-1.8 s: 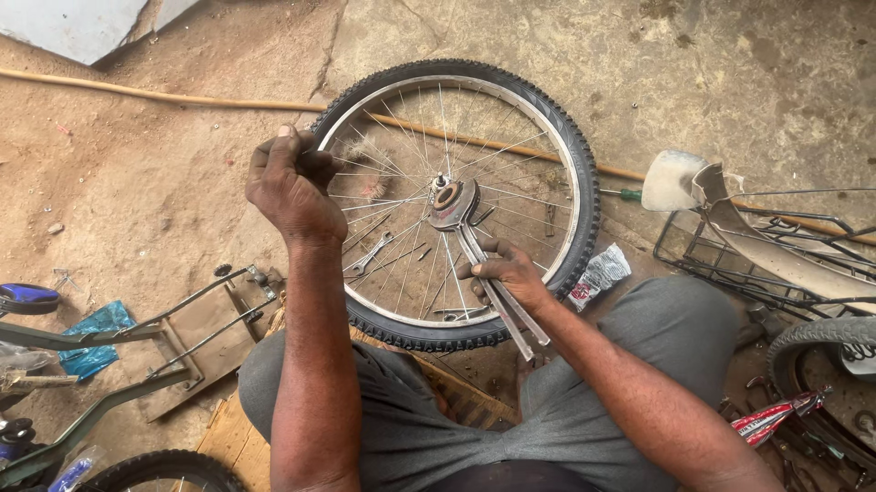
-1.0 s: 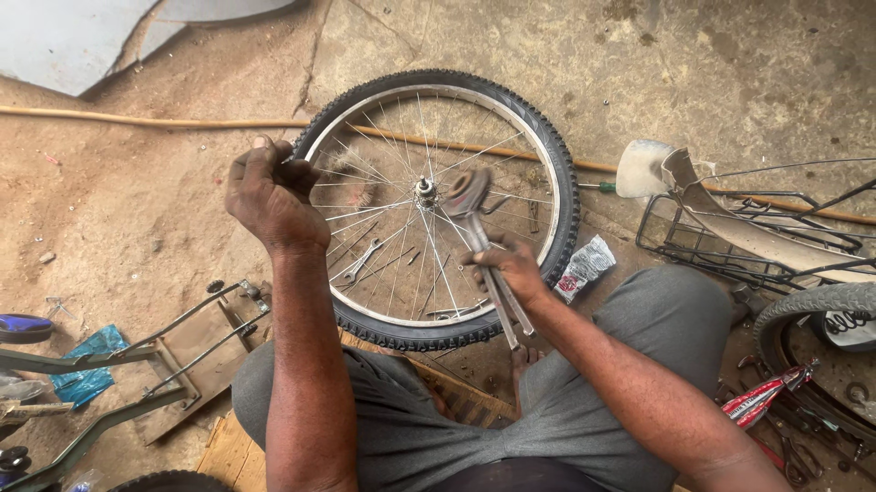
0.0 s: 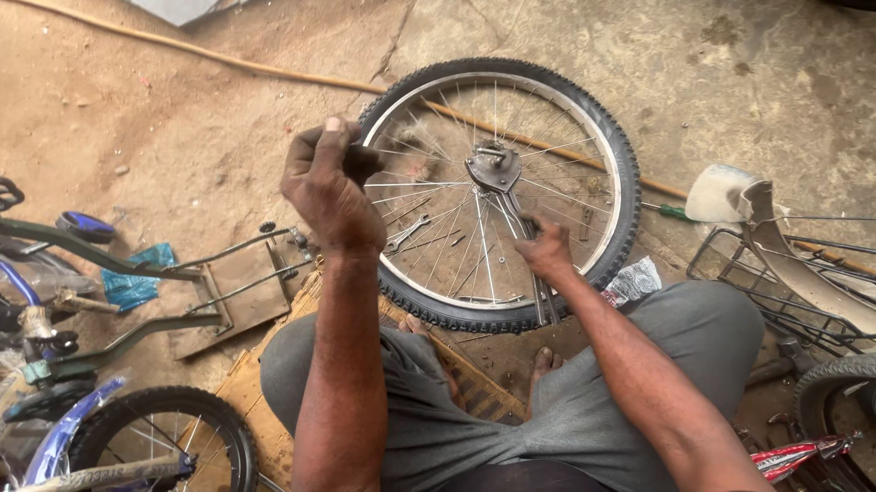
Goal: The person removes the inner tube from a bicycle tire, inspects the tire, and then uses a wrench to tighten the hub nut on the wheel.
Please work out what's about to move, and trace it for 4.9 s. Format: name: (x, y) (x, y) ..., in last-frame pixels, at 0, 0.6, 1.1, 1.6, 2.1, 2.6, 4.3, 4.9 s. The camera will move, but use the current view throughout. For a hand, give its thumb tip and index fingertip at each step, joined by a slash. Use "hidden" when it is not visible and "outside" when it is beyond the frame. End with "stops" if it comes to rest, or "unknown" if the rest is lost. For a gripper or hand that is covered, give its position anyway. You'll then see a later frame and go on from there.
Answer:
bicycle wheel with black knobby tire: (490, 193) (490, 193) (474, 185) (474, 182) (466, 178) (466, 182) (473, 180) (472, 173)
long-handled metal freewheel wrench: (515, 219) (501, 239) (501, 236) (486, 236) (494, 227) (492, 235) stops
left hand: (334, 124)/(344, 130) (374, 130)/(380, 140) (411, 215)/(401, 201) (446, 288)/(437, 280) (414, 220)/(399, 199) (410, 203)/(399, 185) (416, 212)/(403, 192) (409, 201)/(397, 186)
right hand: (509, 240)/(519, 217) (500, 257)/(512, 233) (500, 245)/(511, 227) (483, 249)/(495, 232) (492, 241)/(504, 226) (490, 249)/(498, 234) stops

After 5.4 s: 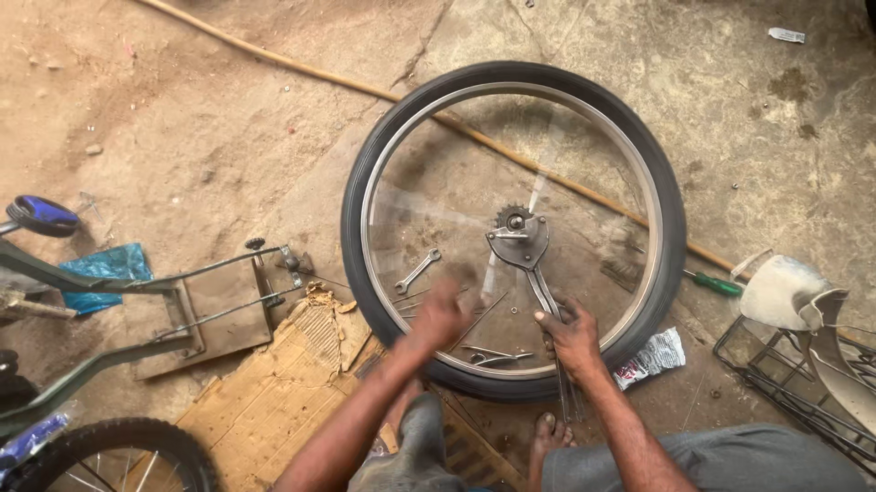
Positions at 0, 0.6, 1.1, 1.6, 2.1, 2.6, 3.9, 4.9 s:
bicycle wheel with black knobby tire: (512, 230) (522, 225) (523, 220) (525, 227) (527, 232) (523, 230) (462, 226) (473, 244)
long-handled metal freewheel wrench: (542, 295) (547, 291) (545, 288) (544, 294) (541, 299) (543, 298) (535, 276) (518, 292)
left hand: (478, 305)/(471, 284) (470, 248)/(466, 217) (482, 276)/(485, 249) (485, 273)/(479, 249) (499, 292)/(494, 278) (451, 246)/(445, 240) (445, 299)/(421, 273) (481, 265)/(466, 266)
right hand: (537, 316)/(549, 292) (540, 314)/(551, 293) (539, 309)/(550, 290) (536, 318)/(546, 298) (535, 319)/(545, 296) (536, 318)/(548, 294) (539, 286)/(549, 274) (521, 302)/(528, 303)

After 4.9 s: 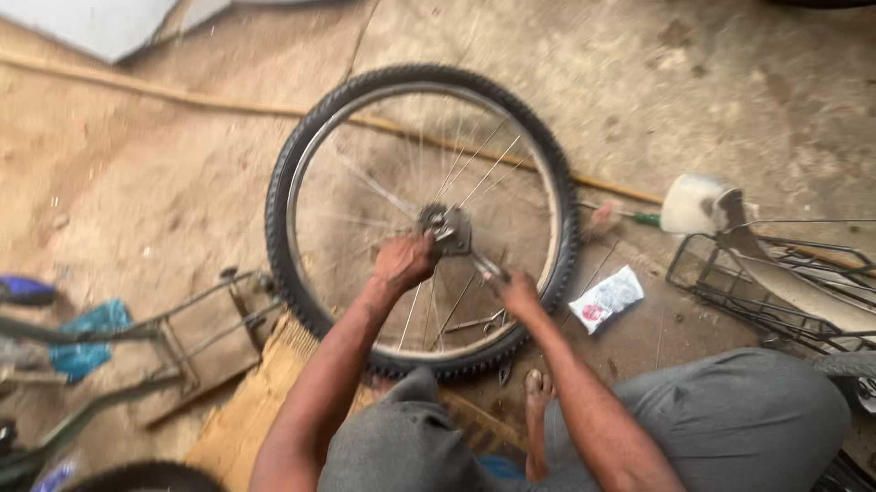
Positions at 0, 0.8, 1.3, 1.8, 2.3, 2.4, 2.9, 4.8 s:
long-handled metal freewheel wrench: (483, 265) (489, 248) (498, 235) (501, 248) (507, 246) (509, 245) (511, 228) (729, 439)
left hand: (437, 241)/(427, 247) (468, 259)/(468, 236) (479, 222)/(472, 206) (415, 244)/(412, 235) (450, 248)/(443, 252) (471, 262)/(467, 257) (451, 232)/(445, 222) unknown
right hand: (487, 272)/(496, 274) (483, 289)/(490, 279) (485, 277)/(496, 261) (488, 283)/(495, 270) (486, 283)/(490, 263) (488, 279)/(491, 263) (487, 278)/(495, 260) (487, 366)/(483, 360)

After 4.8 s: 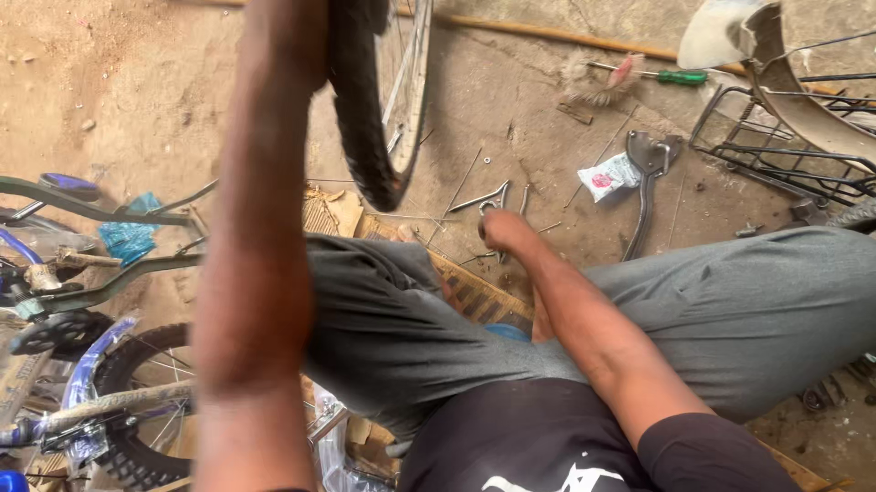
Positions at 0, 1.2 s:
right hand: (492, 241)/(489, 236) (453, 100)/(454, 96)

